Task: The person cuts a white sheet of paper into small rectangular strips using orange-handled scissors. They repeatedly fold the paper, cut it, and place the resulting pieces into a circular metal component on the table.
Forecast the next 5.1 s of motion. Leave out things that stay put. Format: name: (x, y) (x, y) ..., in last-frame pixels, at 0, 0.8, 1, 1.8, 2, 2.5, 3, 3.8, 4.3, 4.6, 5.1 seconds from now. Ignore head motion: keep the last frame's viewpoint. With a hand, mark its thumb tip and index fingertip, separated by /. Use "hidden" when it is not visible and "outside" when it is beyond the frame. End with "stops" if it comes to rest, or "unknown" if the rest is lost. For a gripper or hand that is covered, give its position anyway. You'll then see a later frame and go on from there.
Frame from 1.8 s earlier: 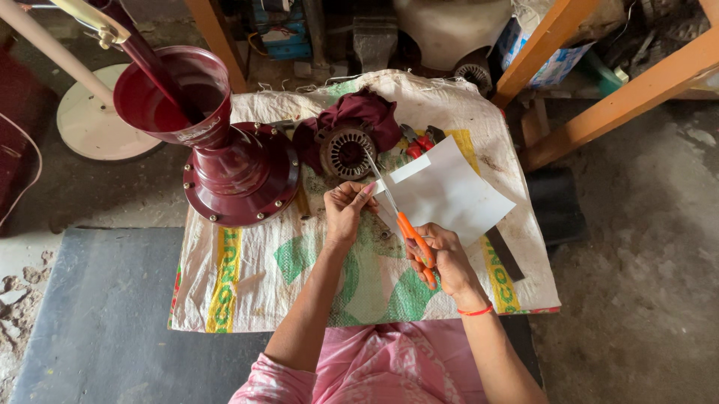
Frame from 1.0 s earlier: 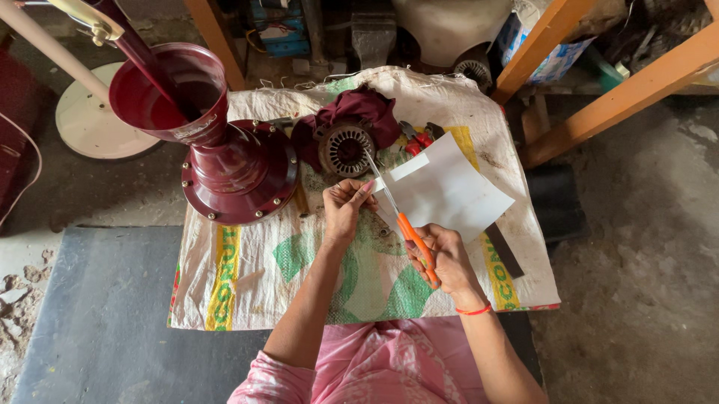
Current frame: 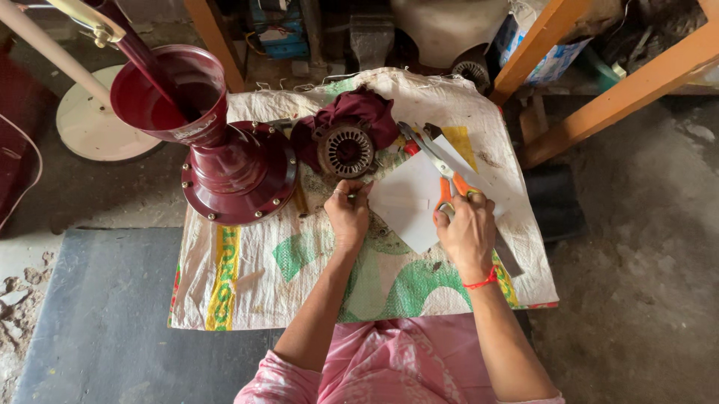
long white paper strip: (427, 204) (402, 202) (398, 195) (393, 184) (389, 185) (388, 188) (408, 179) (402, 183) stops
left hand: (364, 188)/(362, 185) (372, 189)/(366, 186) (373, 188)/(362, 183) (352, 182)/(350, 176) (358, 182)/(358, 180) (379, 191)/(374, 187) (383, 188)/(381, 191) (385, 200)/(381, 198) (380, 193)/(381, 198) stops
right hand: (439, 212)/(454, 200) (408, 207)/(408, 200) (405, 197)/(408, 195) (407, 182)/(403, 178) (406, 182)/(403, 178) (406, 186)/(399, 182) (396, 189)/(419, 160) (394, 188)/(402, 181) stops

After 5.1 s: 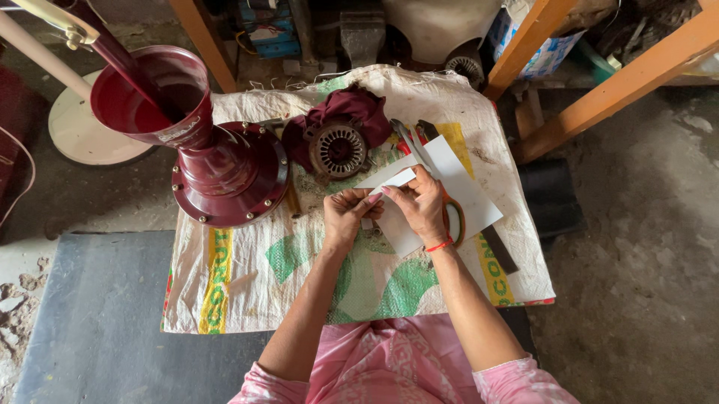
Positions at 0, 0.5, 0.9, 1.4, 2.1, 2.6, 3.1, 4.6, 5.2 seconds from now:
orange-handled scissors: (439, 187) (439, 187) (439, 187) (430, 185) (433, 197) (447, 233) (437, 239) (413, 222) (412, 220)
long white paper strip: (395, 181) (395, 182) (394, 182) (388, 178) (385, 176) (381, 173) (379, 170) (387, 175) (385, 173)
left hand: (374, 195)/(376, 195) (374, 196)/(374, 197) (374, 197)/(374, 196) (370, 193)/(369, 194) (368, 192)/(367, 186) (364, 189)/(363, 183) (363, 188)/(361, 182) (366, 192)/(367, 184) (366, 191)/(367, 183)
right hand: (384, 186)/(393, 181) (383, 188)/(392, 181) (388, 186)/(396, 176) (420, 210)/(436, 191) (448, 226)/(455, 209) (460, 262)/(456, 244) (459, 267)/(449, 253) (432, 245)/(424, 236) (428, 239)/(425, 239)

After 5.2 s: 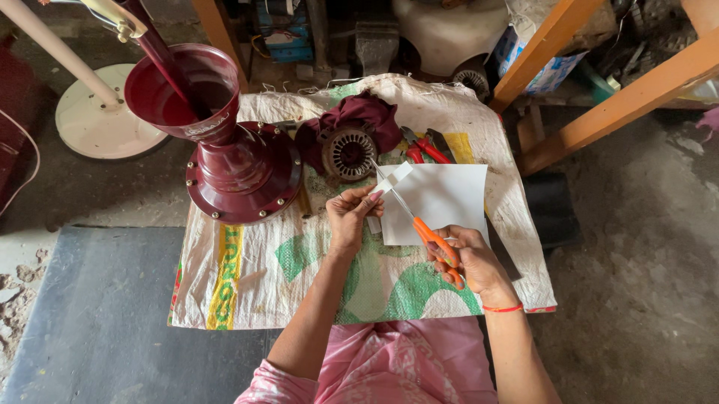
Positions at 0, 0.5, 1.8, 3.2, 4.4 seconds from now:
orange-handled scissors: (419, 224) (417, 225) (420, 225) (418, 223) (437, 188)
long white paper strip: (394, 177) (396, 176) (396, 177) hidden (382, 189)
right hand: (436, 243)/(431, 243) (434, 246)/(428, 245) (433, 247)/(430, 246) (425, 241)/(428, 245) (379, 198)/(396, 190)

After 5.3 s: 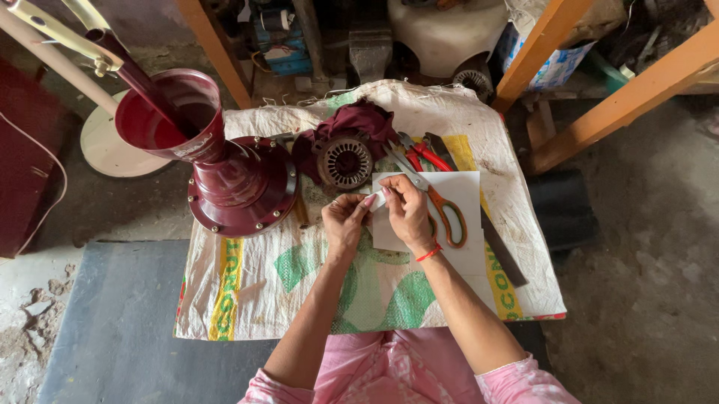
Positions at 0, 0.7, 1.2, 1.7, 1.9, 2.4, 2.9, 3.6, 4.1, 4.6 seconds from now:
right hand: (385, 189)/(383, 185) (378, 192)/(385, 182) (377, 192)/(383, 188) (377, 192)/(383, 187) (378, 192)/(383, 188) (377, 193)/(383, 190) (377, 194)/(381, 188) (379, 193)/(381, 188) (377, 196)/(379, 190) (419, 225)/(432, 206)

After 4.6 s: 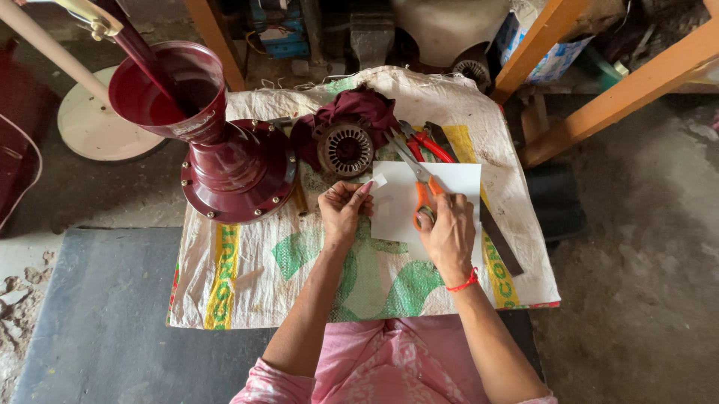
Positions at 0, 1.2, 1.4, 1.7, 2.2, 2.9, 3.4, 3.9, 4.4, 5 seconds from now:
orange-handled scissors: (428, 183) (411, 219) (408, 218) (407, 217) (406, 215) (408, 220) (462, 158) (450, 164) stops
white paper sheet: (428, 209) (428, 209) (428, 209) (428, 209) (428, 209) (428, 209) (428, 209) (428, 209) (415, 226) (448, 186)
left hand: (366, 185)/(364, 191) (372, 181)/(372, 185) (372, 181)/(372, 184) (373, 182)/(372, 185) (374, 182)/(372, 186) (375, 182)/(373, 187) (365, 190)/(365, 191) (356, 194)/(356, 191) (356, 200)/(356, 196) (356, 190)/(354, 203)
right hand: (423, 217)/(437, 197) (422, 244)/(418, 228) (421, 242)/(416, 228) (418, 240)/(414, 229) (413, 237)/(413, 232) (414, 243)/(414, 234) (470, 184)/(482, 165) (467, 178)/(475, 164) (448, 226)/(470, 203) (490, 184)/(494, 179)

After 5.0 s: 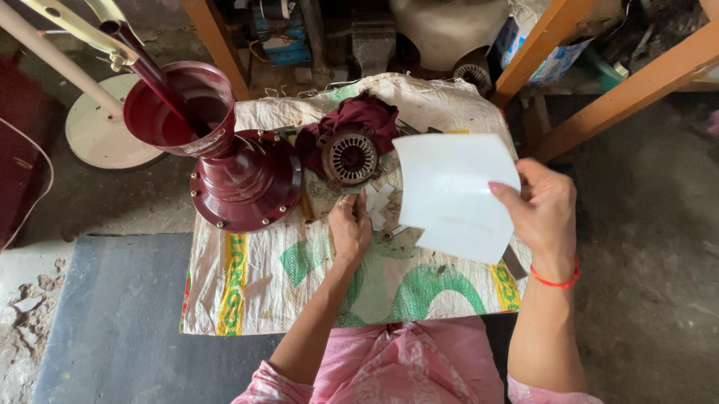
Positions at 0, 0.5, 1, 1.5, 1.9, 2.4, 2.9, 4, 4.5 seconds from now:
white paper sheet: (457, 195) (444, 106) (443, 116) stops
left hand: (362, 194)/(360, 207) (354, 195)/(360, 205) (351, 201)/(359, 206) (341, 201)/(344, 195) (355, 201)/(349, 191) (372, 192)/(373, 192) (365, 189)/(366, 193) (375, 188)/(376, 189) (347, 133)/(348, 121)
right hand: (496, 188)/(500, 183) (470, 130)/(471, 123) (480, 122)/(492, 125) (362, 191)/(379, 185) (373, 195)/(379, 192) (379, 193)/(374, 185) (378, 200)/(376, 184) (378, 194)/(379, 192) (389, 183)/(392, 186)

